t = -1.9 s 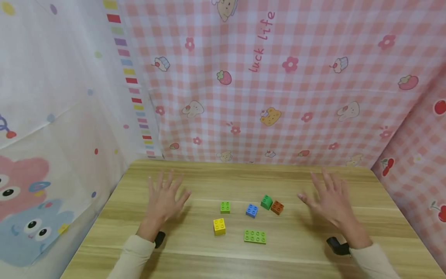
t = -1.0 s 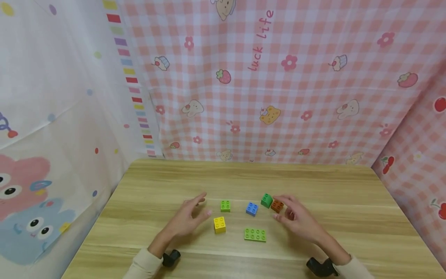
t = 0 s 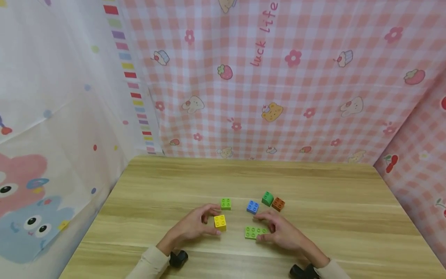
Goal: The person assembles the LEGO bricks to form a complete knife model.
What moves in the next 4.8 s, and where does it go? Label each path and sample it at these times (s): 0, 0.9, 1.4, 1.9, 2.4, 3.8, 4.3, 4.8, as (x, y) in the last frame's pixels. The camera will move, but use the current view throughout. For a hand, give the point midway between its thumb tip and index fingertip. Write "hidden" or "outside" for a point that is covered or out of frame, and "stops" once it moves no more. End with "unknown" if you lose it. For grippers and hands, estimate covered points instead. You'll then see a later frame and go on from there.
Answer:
long lime green LEGO plate: (256, 232) (255, 231) (255, 231) (250, 219) (237, 214) (221, 220) stops
right hand: (253, 224) (251, 227) (251, 227) (246, 217) (235, 213) (219, 216) stops

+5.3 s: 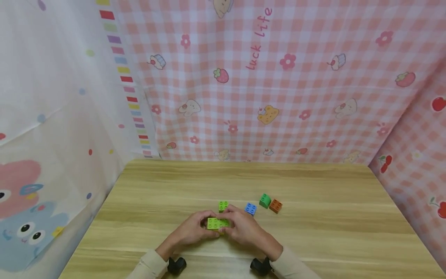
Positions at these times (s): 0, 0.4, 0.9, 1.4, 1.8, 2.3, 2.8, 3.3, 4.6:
right hand: (217, 219) (217, 219) (217, 215) (222, 199) (222, 200) (223, 202) stops

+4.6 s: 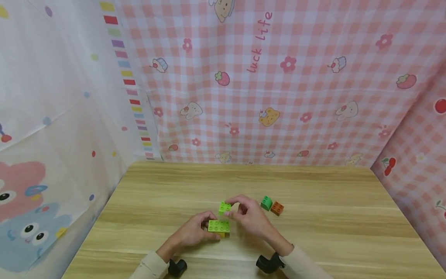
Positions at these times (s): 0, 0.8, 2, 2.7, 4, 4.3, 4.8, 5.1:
small lime green LEGO brick: (224, 208) (220, 218) (219, 222) stops
right hand: (224, 205) (218, 216) (218, 220) (217, 220) (218, 221) (218, 221) (221, 218) (236, 209)

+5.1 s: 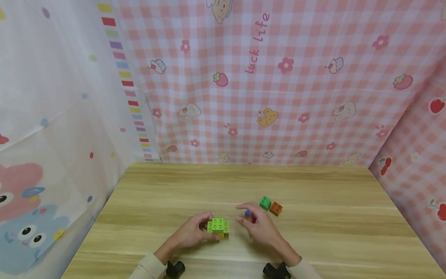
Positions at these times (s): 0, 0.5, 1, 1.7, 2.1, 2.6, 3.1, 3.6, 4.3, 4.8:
blue LEGO brick: (248, 212) (251, 211) (251, 210) (250, 212) (250, 213) (242, 210) (228, 214) (219, 218) stops
right hand: (235, 210) (244, 205) (246, 207) (247, 209) (246, 210) (239, 207) (225, 211) (216, 216) stops

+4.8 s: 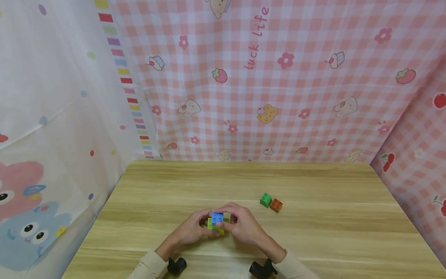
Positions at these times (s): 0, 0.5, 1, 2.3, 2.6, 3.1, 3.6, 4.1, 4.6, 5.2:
right hand: (214, 215) (214, 216) (215, 216) (214, 216) (215, 216) (237, 205) (265, 194) (271, 198) stops

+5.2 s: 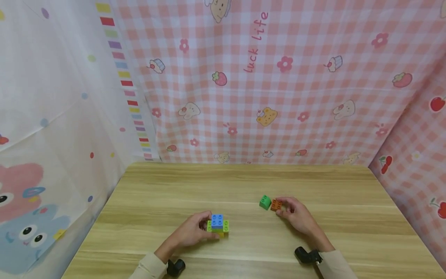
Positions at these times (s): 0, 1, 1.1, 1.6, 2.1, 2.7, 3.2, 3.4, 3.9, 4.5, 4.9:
brown LEGO brick: (276, 205) (277, 201) (276, 200) (263, 197) (250, 199) (231, 208) (221, 213) (219, 214) (216, 215) stops
right hand: (273, 202) (274, 199) (272, 198) (261, 195) (248, 197) (230, 205) (220, 211) (218, 212) (216, 213) stops

